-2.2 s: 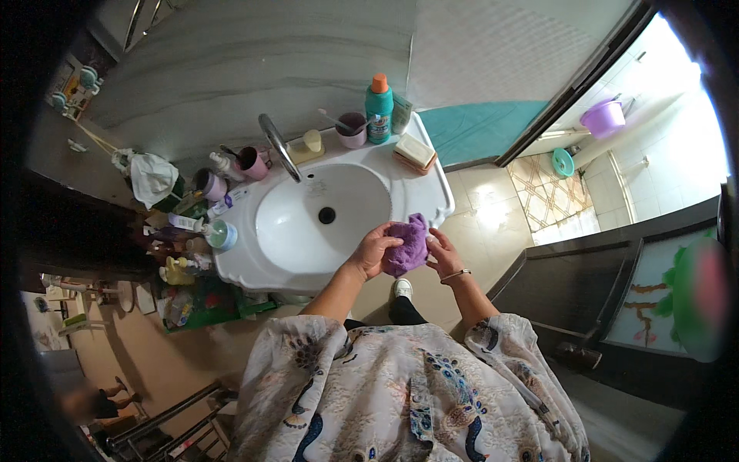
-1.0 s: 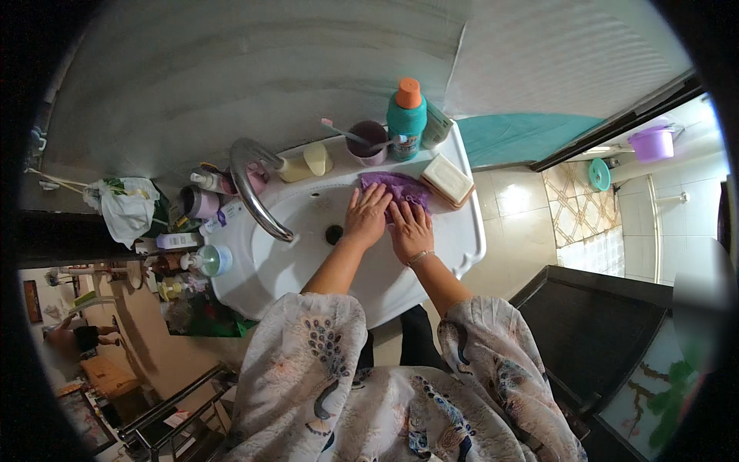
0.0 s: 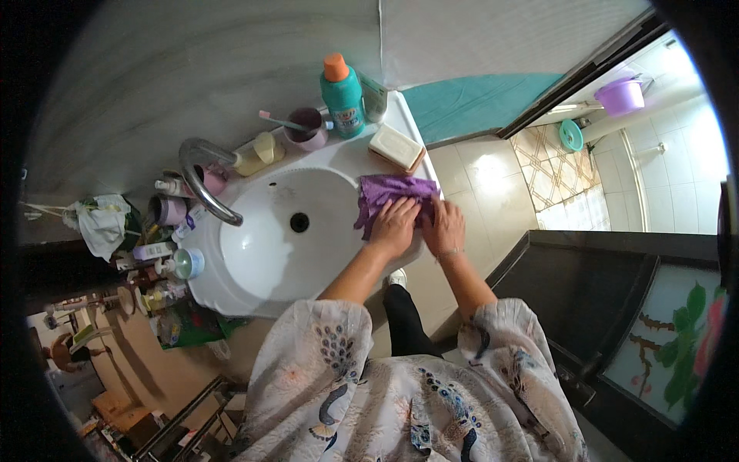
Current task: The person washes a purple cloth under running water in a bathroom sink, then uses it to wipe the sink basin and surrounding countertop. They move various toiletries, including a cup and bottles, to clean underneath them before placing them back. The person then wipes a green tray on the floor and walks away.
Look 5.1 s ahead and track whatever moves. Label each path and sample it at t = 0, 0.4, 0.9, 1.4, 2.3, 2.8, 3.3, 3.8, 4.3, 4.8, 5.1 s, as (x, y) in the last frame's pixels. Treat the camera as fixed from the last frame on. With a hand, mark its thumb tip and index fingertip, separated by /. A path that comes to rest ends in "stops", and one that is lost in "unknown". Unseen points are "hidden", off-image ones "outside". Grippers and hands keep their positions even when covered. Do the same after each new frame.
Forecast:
purple cloth: (395, 198) (392, 230) (333, 285) (261, 297) (255, 297) (238, 277) (234, 273) (221, 229) (206, 246) (239, 299) (315, 295)
pale green pump bottle: (185, 263) (185, 263) (185, 263) (185, 263) (185, 263) (189, 253) (186, 255) (175, 307) (169, 320) (171, 319) (186, 296)
left hand: (410, 219)/(417, 205) (407, 264)/(414, 247) (328, 330)/(334, 309) (250, 319)/(245, 305) (216, 284)/(196, 273) (211, 255)/(189, 239) (199, 252)/(188, 243) (186, 311)/(172, 297) (180, 326)/(170, 316) (179, 322)/(171, 312) (196, 296)/(188, 285)
right hand: (428, 218)/(435, 198) (423, 255)/(421, 231) (351, 298)/(348, 271) (268, 319)/(259, 296) (264, 315)/(250, 294) (244, 301)/(237, 278) (240, 294)/(232, 271) (227, 244)/(216, 223) (207, 261)/(194, 245) (250, 319)/(235, 307) (330, 316)/(318, 298)

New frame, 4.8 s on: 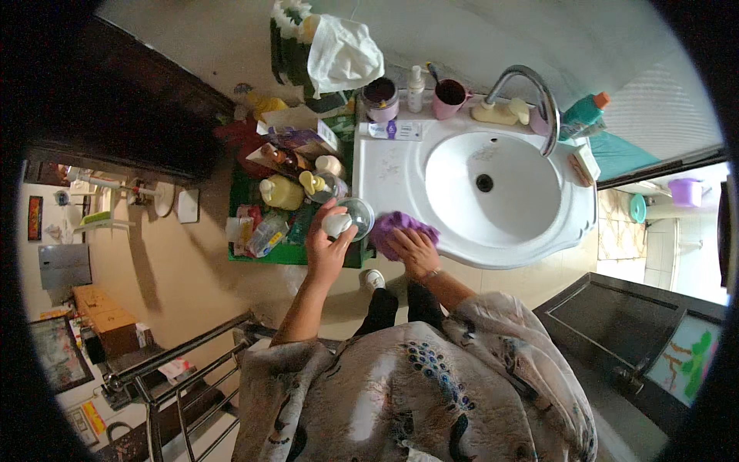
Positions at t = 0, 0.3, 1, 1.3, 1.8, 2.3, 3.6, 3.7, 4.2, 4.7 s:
purple cloth: (401, 232) (488, 251) (431, 194) (416, 168) (414, 169) (410, 171) (432, 140) (434, 140) (449, 141) (431, 169)
pale green pump bottle: (350, 219) (382, 200) stops
white and purple toothpaste tube: (393, 131) (393, 131) (393, 131) (393, 131) (393, 131) (393, 131) (393, 146) (395, 147) (385, 161) (383, 172)
left hand: (353, 228)/(342, 212) (389, 206)/(381, 191) (350, 193)/(347, 170) (373, 162)/(369, 150) (369, 151)/(360, 135) (374, 154)/(367, 126) (360, 168)/(353, 156) (362, 166)/(356, 155) (355, 157)/(355, 149) (374, 165)/(380, 154)
right hand: (404, 257)/(391, 239) (493, 275)/(493, 254) (435, 191)/(434, 181) (422, 188)/(414, 172) (425, 193)/(413, 174) (423, 196)/(411, 176) (427, 152)/(420, 137) (430, 152)/(423, 138) (457, 146)/(455, 131) (438, 175)/(428, 162)

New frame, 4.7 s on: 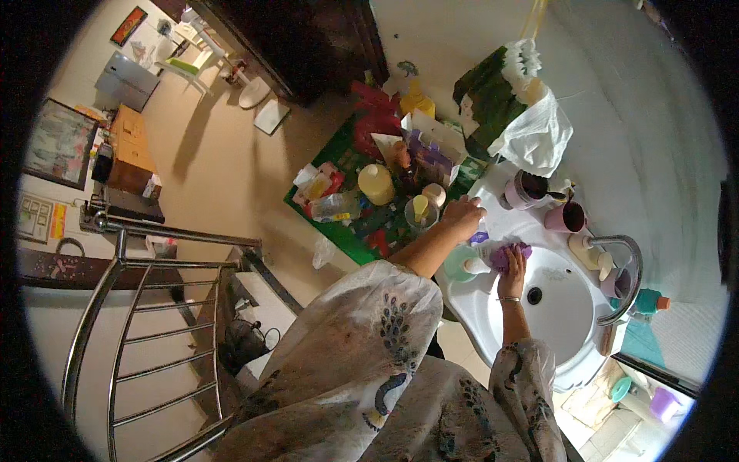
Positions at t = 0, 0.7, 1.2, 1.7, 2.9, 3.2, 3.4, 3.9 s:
purple cloth: (508, 255) (491, 338) (489, 312) (493, 307) (495, 201) (519, 247) (529, 286) (562, 251)
white and purple toothpaste tube: (477, 237) (483, 244) (490, 248) stops
lavender cup with toothbrush: (525, 189) (525, 189) (525, 189) (515, 201) (485, 206) (511, 192) (515, 184) (522, 180)
left hand: (470, 221)/(481, 215) (458, 221)/(466, 221) (516, 213)/(521, 167) (512, 213)/(522, 169) (475, 225)/(490, 179) (502, 207)/(513, 165) (511, 199)/(517, 159) (503, 202)/(513, 168)
right hand: (509, 264)/(510, 248) (478, 349)/(482, 336) (480, 324)/(487, 307) (497, 309)/(502, 297) (490, 213)/(486, 201) (517, 260)/(515, 251) (531, 298)/(532, 285) (552, 267)/(560, 253)

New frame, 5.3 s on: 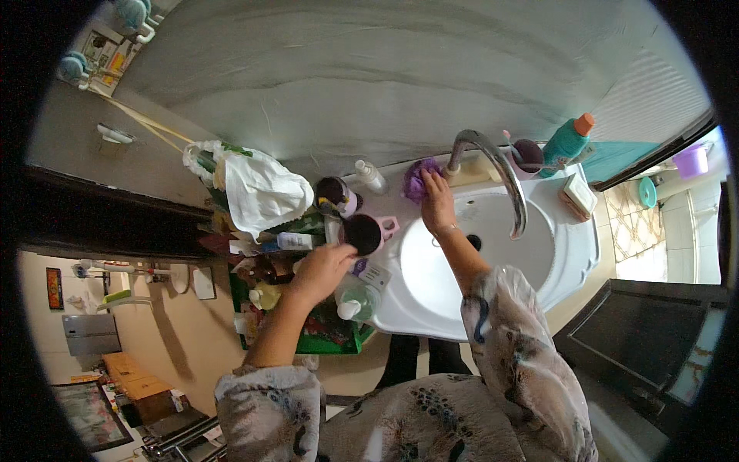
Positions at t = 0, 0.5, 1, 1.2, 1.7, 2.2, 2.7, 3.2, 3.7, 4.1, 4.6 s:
purple cloth: (421, 179) (434, 218) (421, 178) (432, 220) (439, 202) (483, 242) (476, 168) (543, 196) (498, 198) (487, 159) (451, 144)
pink mug with toothbrush: (365, 234) (352, 241) (352, 247) (349, 245) (362, 243) (407, 181) stops
left hand: (355, 260)/(354, 251) (345, 265)/(346, 258) (347, 271)/(346, 263) (347, 269)/(346, 261) (356, 267)/(355, 258) (406, 203)/(402, 203) (398, 212)/(389, 187) (461, 235)/(455, 210) (485, 247)/(483, 236) (445, 277)/(437, 258) (388, 306)/(379, 287)
right hand: (429, 195)/(428, 177) (440, 221)/(437, 209) (424, 200)/(422, 179) (445, 224)/(446, 210) (434, 213)/(434, 200) (495, 240)/(492, 233) (489, 182)/(484, 166) (567, 194)/(554, 179) (512, 192)/(504, 179) (493, 162)/(491, 142) (458, 139)/(451, 144)

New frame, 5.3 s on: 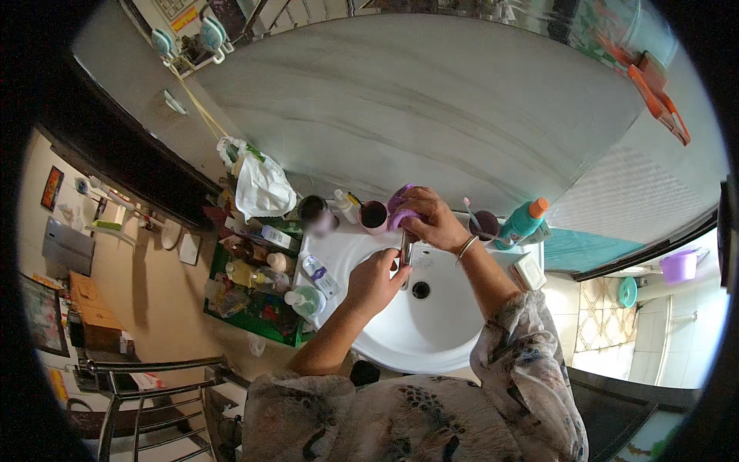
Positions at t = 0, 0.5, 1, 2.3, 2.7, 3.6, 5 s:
purple cloth: (402, 207) (422, 206) (407, 230) (453, 289) (438, 221) (494, 294) (520, 316)
curved chrome faucet spout: (406, 239) (416, 226) hidden (410, 230) (414, 225) (406, 228) (403, 222)
left hand: (411, 269)/(400, 257) (406, 270)/(398, 263) (362, 255)/(359, 252) (411, 235)/(401, 238) (408, 242)/(399, 244) (397, 241)/(392, 244) (398, 322)/(395, 310)
right hand: (411, 207)/(405, 205) (422, 197)/(413, 197) (400, 254)/(397, 242) (438, 293)/(451, 282) (440, 237)/(438, 220) (489, 312)/(494, 295) (511, 332)/(519, 313)

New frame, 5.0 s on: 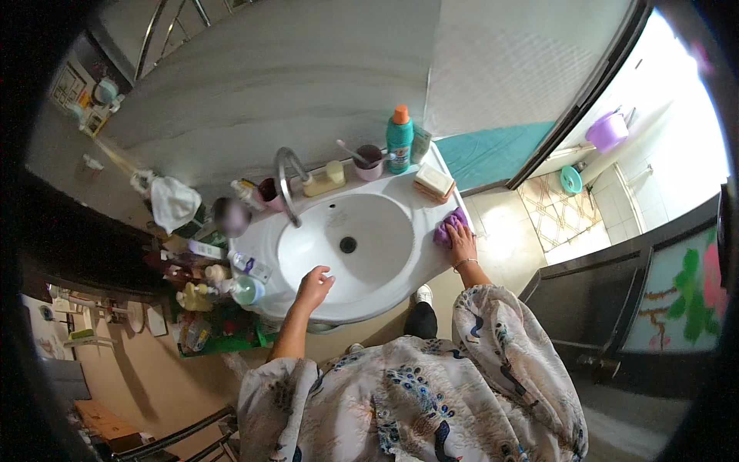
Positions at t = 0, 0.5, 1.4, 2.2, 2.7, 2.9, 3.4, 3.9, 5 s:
purple cloth: (450, 228) (460, 201) (427, 193) (440, 182) (431, 186) (417, 165) (449, 178) (428, 174) (440, 174)
blue and white tube: (420, 142) (420, 142) (420, 142) (422, 169) (422, 188) (419, 195) (429, 207) stops
teal bottle with orange cap: (400, 140) (400, 140) (400, 140) (400, 140) (400, 140) (400, 140) (400, 140) (399, 141) (349, 198)
left hand: (334, 279)/(328, 271) (405, 174)/(404, 180) (385, 238)/(392, 242) (426, 145)/(417, 139) (409, 200)/(410, 194) (407, 210)/(410, 204) (410, 214)/(412, 213) (411, 139)/(386, 124) (348, 205)/(317, 188)
right hand: (450, 246)/(448, 225) (462, 196)/(457, 187) (435, 205)/(426, 190) (449, 195)/(440, 182) (437, 195)/(425, 184) (419, 178)/(408, 169) (456, 179)/(447, 170) (437, 186)/(426, 174) (445, 180)/(438, 169)

